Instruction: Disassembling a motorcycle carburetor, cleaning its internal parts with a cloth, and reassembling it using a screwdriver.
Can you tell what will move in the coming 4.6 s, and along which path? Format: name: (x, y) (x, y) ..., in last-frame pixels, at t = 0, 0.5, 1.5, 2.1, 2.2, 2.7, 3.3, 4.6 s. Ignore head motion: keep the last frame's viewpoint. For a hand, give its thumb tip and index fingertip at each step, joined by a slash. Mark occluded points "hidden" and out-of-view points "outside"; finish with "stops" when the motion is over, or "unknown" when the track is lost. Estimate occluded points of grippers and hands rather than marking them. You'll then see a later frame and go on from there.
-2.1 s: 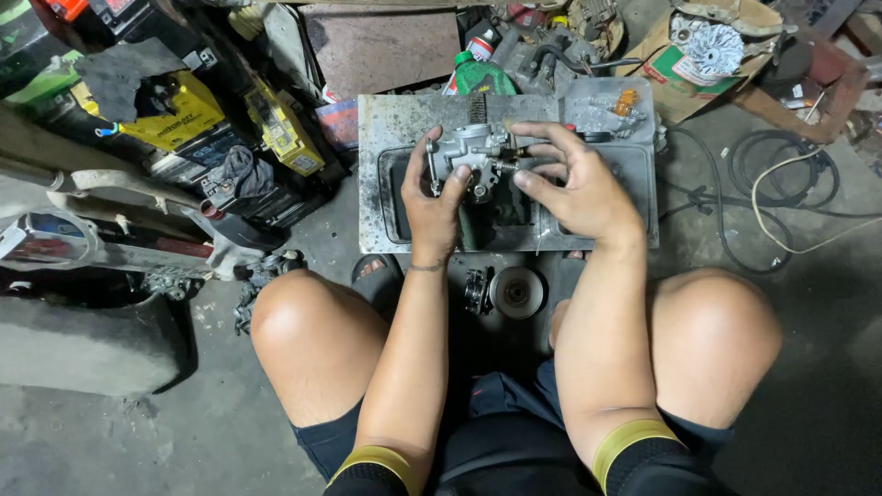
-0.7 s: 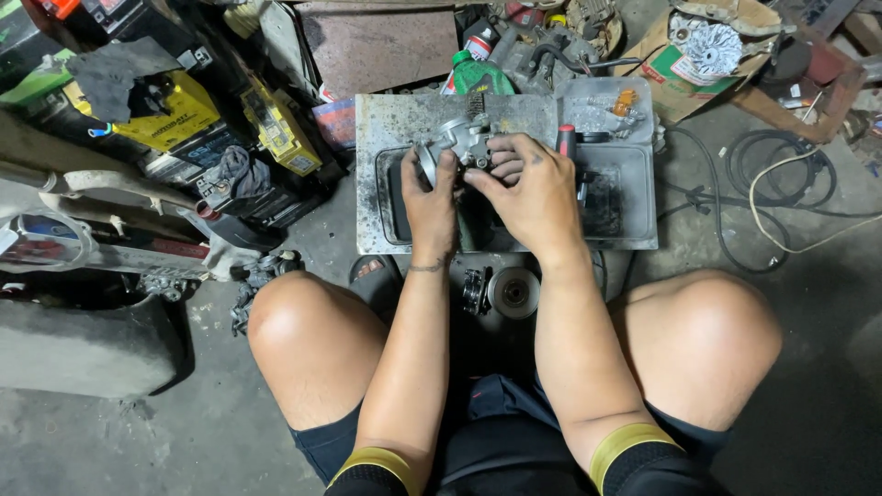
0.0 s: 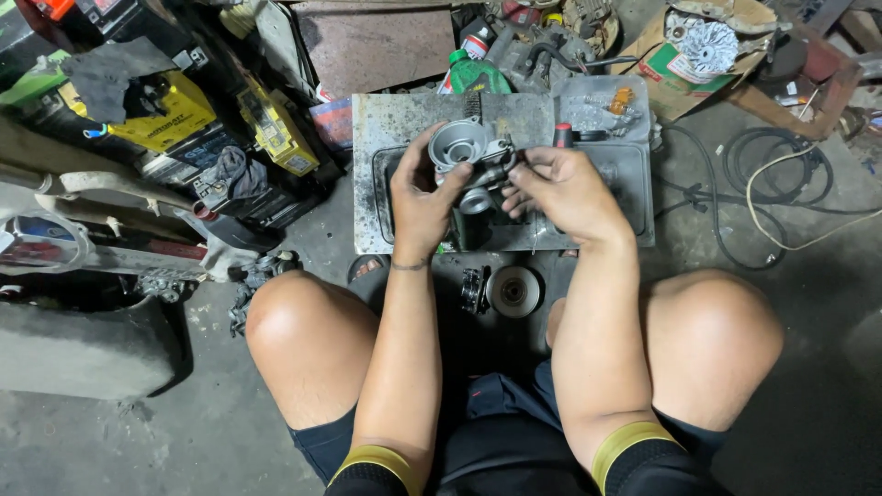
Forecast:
silver metal carburetor body: (470, 161) (458, 165) (451, 169) (454, 168) (455, 168) (462, 166) (480, 164) (466, 165)
left hand: (474, 167)/(444, 125) (442, 150)/(434, 137) (432, 137)/(426, 151) (438, 136)/(425, 149) (440, 138)/(428, 151) (447, 139)/(442, 143) (471, 144)/(463, 137) (453, 138)/(448, 136)
right hand: (515, 170)/(509, 167) (495, 192)/(494, 181) (472, 189)/(474, 169) (473, 192)/(479, 185) (474, 194)/(480, 186) (491, 189)/(492, 170) (510, 189)/(509, 162) (485, 194)/(492, 177)

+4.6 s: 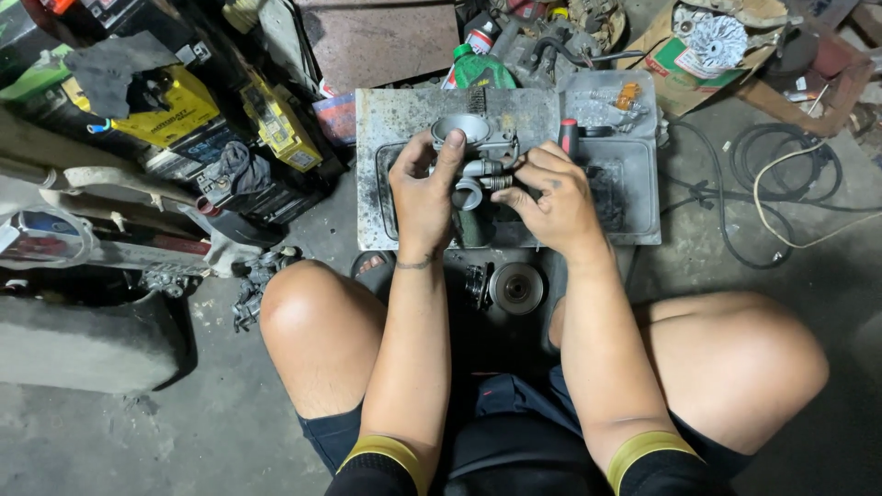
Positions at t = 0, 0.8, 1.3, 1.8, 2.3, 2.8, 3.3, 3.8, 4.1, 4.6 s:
left hand: (458, 132)/(453, 130) (454, 131)/(451, 141) (457, 128)/(452, 142) (458, 131)/(453, 140) (456, 131)/(452, 136) (492, 208)/(465, 137) (478, 188)/(462, 139) (460, 139)/(456, 133) stops
right hand: (491, 190)/(497, 173) (499, 186)/(498, 158) (492, 183)/(494, 163) (489, 187)/(492, 164) (488, 189)/(489, 161) (515, 186)/(522, 197) (489, 211)/(518, 184) (491, 195)/(503, 185) (494, 191)/(505, 181) (496, 187)/(498, 163)

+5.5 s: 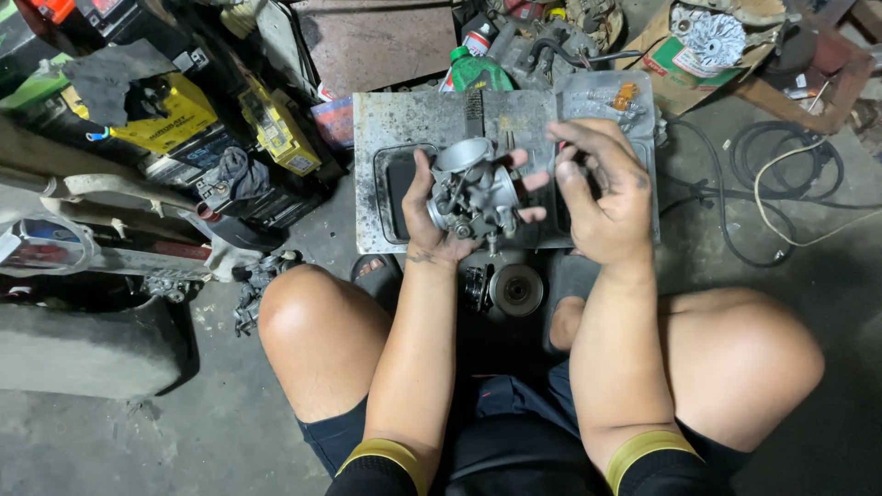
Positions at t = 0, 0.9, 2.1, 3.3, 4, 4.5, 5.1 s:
silver metal carburetor body: (474, 193) (506, 196) (458, 171) (454, 150) (469, 138) (471, 137) (474, 150)
left hand: (408, 148)/(502, 141) (454, 146)/(495, 162) (397, 130)/(449, 131) (389, 126)/(427, 113) (398, 104)/(455, 102) (397, 97)/(458, 95) (410, 110)/(465, 102)
right hand: (559, 156)/(549, 128) (519, 167)/(528, 159) (491, 210)/(482, 211) (471, 222)/(478, 224) (480, 192)/(478, 198) (506, 186)/(549, 126) (471, 217)/(515, 90)

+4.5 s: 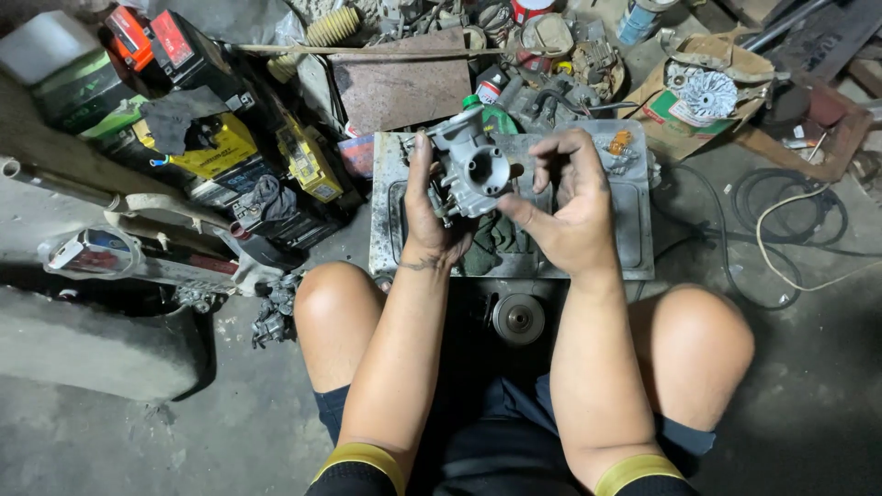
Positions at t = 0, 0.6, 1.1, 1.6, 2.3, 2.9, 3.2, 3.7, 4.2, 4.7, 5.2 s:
silver metal carburetor body: (473, 167) (475, 177) (475, 205) (485, 205) (481, 193) (474, 196) (489, 219) (498, 232) (504, 232) (483, 238) (492, 247)
left hand: (412, 132)/(465, 134) (424, 144)/(471, 140) (435, 176)/(468, 173) (449, 172)/(480, 171) (464, 175)/(472, 183) (456, 192)/(467, 170) (489, 232)/(490, 190) (505, 255)/(508, 210) (505, 249)/(509, 203) (452, 250)/(511, 205) (474, 257)/(506, 219)
right hand: (494, 202)/(532, 156) (468, 231)/(510, 129) (537, 175)/(534, 191) (548, 175)/(529, 177) (510, 240)/(501, 231) (514, 239)/(504, 224) (541, 192)/(554, 185) (536, 230)/(527, 201) (568, 164)/(550, 190) (582, 169)/(569, 144) (519, 217)/(518, 181)

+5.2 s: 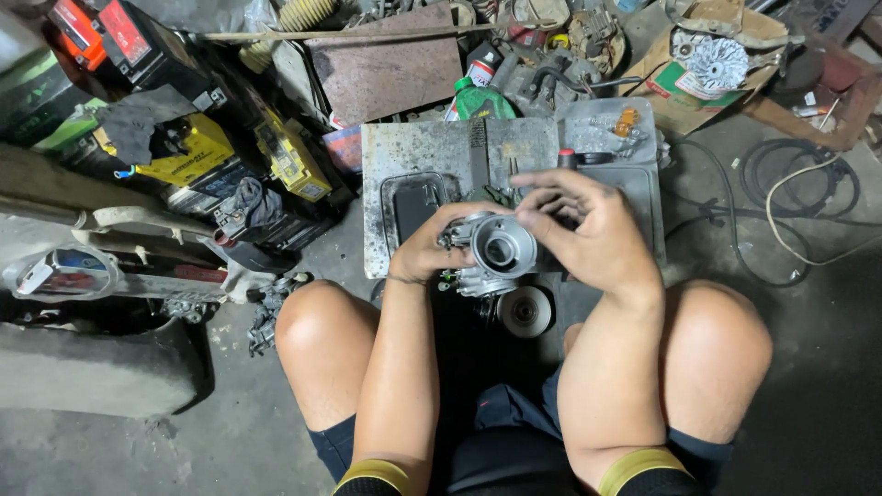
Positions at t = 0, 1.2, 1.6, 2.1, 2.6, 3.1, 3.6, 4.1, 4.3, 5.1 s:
silver metal carburetor body: (491, 252) (447, 198) (458, 190) (445, 178) (470, 179) (494, 179) (526, 178) (508, 207) (516, 222) (511, 213)
left hand: (472, 267)/(504, 218) (416, 190)/(439, 169) (425, 170)/(453, 160) (398, 160)/(433, 149) (436, 148)/(477, 166) (438, 152)/(499, 189) (464, 171)/(508, 204) (506, 263)/(473, 145) (516, 285)/(508, 171) (538, 263)/(509, 176)
right hand: (519, 219)/(515, 178) (636, 148)/(642, 124) (573, 170)/(574, 151) (517, 213)/(520, 222) (483, 209)/(487, 161) (502, 191)/(507, 150) (561, 156)/(541, 148) (537, 178)/(525, 186) (530, 178)/(528, 212) (551, 165)/(551, 175)

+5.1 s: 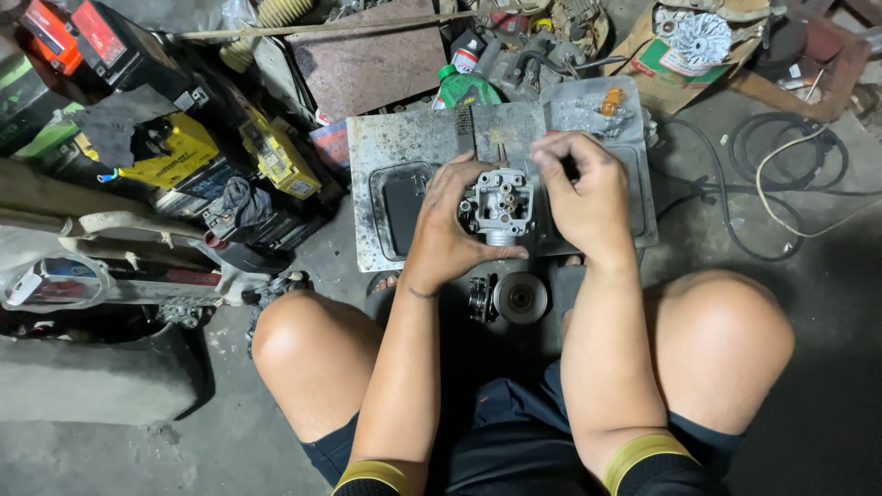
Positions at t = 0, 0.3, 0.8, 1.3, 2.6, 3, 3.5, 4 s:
silver metal carburetor body: (499, 204) (492, 197) (437, 176) (433, 177) (436, 175) (444, 175) (464, 178) (475, 185)
dark green cloth: (485, 222) (485, 222) (485, 222) (491, 219) (514, 202) (509, 194) (491, 198) (493, 194)
left hand: (529, 254)/(495, 166) (524, 245)/(484, 161) (483, 207)/(416, 145) (478, 204)/(412, 143) (480, 200)/(415, 137) (484, 203)/(423, 139) (501, 212)/(446, 145) (503, 222)/(463, 152)
right hand: (537, 153)/(538, 164) (543, 164)/(520, 151) (520, 213)/(517, 201) (514, 225)/(510, 206) (523, 183)/(517, 179) (544, 155)/(530, 159) (533, 156)/(531, 163) (471, 181)/(494, 180)

